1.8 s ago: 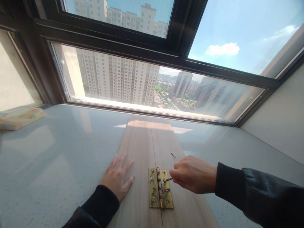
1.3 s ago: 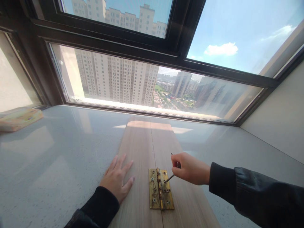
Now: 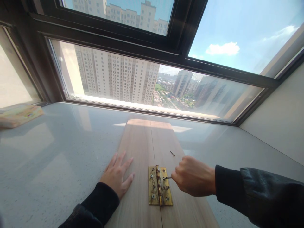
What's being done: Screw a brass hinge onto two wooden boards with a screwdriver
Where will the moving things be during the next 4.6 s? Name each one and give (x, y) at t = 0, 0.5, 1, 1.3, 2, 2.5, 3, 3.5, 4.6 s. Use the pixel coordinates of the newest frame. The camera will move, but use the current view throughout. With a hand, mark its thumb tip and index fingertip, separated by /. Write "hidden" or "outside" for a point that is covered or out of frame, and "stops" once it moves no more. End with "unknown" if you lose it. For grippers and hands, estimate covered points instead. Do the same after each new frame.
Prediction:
right hand: (178, 178)/(183, 181) (175, 172)/(178, 179) (173, 171)/(179, 179) (173, 172)/(177, 179) (172, 170)/(176, 175) (173, 171)/(177, 174) (173, 176)/(178, 180) (174, 175)/(177, 182) (175, 177)/(173, 182)

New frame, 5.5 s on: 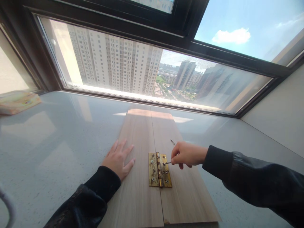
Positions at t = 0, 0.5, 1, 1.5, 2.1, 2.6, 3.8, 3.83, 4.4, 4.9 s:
black-handled screwdriver: (173, 163) (169, 162) (173, 162) (172, 162) (177, 156) (177, 156) (171, 159) (172, 159) (174, 159) (175, 156)
right hand: (175, 161)/(175, 167) (174, 162)/(179, 167) (175, 162)/(178, 170) (172, 162)/(170, 162) (185, 132)/(186, 145) (188, 134)/(185, 147) (178, 140)/(187, 155) (179, 138)/(187, 153) (178, 141)/(184, 155) (179, 139)/(182, 149)

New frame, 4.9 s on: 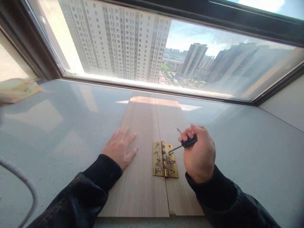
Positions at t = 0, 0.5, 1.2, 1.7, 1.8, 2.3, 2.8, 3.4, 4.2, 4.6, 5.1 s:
black-handled screwdriver: (183, 145) (185, 145) (182, 150) (184, 148) (184, 147) (185, 147) (184, 145) (178, 151) (184, 145) (177, 151) (187, 147)
right hand: (189, 126)/(193, 138) (193, 124)/(197, 135) (187, 130)/(194, 146) (191, 125)/(197, 141) (190, 126)/(194, 140) (192, 125)/(196, 138) (192, 126)/(193, 138) (186, 129)/(197, 144) (190, 127)/(192, 139) (185, 130)/(196, 146) (192, 126)/(200, 141)

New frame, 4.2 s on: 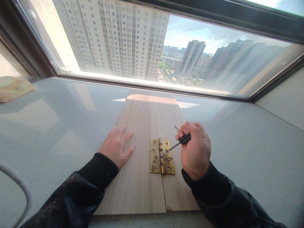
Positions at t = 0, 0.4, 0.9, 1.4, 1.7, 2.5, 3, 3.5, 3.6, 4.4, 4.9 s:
black-handled screwdriver: (181, 142) (173, 148) (183, 143) (181, 142) (180, 141) (180, 143) (182, 144) (181, 143) (182, 143) (183, 142) (192, 142)
right hand: (187, 123)/(189, 135) (181, 126)/(193, 142) (189, 122)/(196, 137) (187, 122)/(192, 135) (187, 121)/(187, 134) (181, 138)/(180, 138) (183, 139)/(182, 138) (183, 144)/(179, 134) (183, 141)/(180, 135) (182, 141)/(179, 132) (193, 140)/(193, 142)

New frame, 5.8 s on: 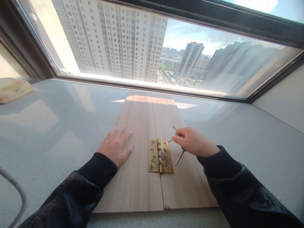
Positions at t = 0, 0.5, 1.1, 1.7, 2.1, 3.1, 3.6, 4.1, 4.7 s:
black-handled screwdriver: (183, 153) (185, 133) (183, 146) (177, 134) (188, 127) (178, 150) (170, 153) (177, 149) (176, 153)
small metal screw: (170, 141) (167, 131) (167, 131) (164, 139) (174, 127) stops
right hand: (175, 137)/(181, 145) (181, 125)/(183, 129) (177, 141)/(183, 145) (174, 130)/(177, 134) (184, 123)/(189, 127) (174, 144)/(180, 148) (165, 138)/(165, 150) (178, 136)/(176, 143) (183, 137)/(177, 153)

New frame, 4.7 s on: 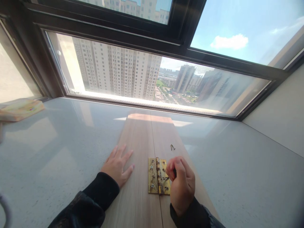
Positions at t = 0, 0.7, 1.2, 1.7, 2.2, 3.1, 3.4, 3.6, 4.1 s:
right hand: (178, 157)/(174, 173) (174, 163)/(180, 167) (182, 165)/(173, 176) (175, 165)/(179, 179) (175, 163)/(173, 166) (175, 161)/(171, 160) (177, 161)/(164, 165) (180, 161)/(168, 170) (176, 168)/(174, 164)

